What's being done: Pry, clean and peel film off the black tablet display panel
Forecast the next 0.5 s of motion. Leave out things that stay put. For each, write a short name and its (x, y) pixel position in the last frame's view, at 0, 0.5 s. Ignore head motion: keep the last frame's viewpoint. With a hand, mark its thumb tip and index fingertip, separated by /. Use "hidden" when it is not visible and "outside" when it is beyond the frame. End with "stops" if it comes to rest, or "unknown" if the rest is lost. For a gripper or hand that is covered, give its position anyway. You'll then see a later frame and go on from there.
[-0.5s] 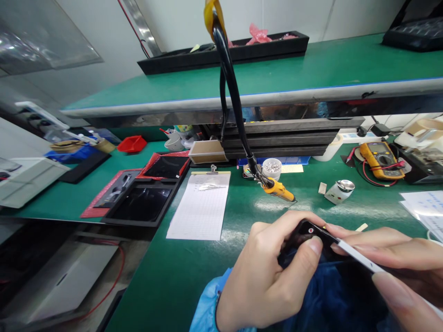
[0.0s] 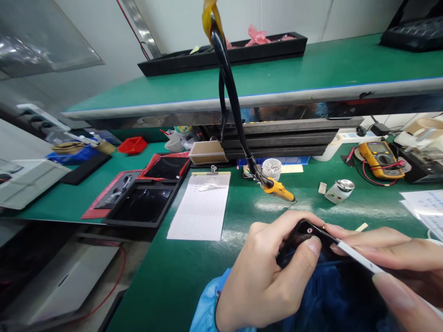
right hand: (354, 290)/(371, 276) (361, 261)/(352, 262)

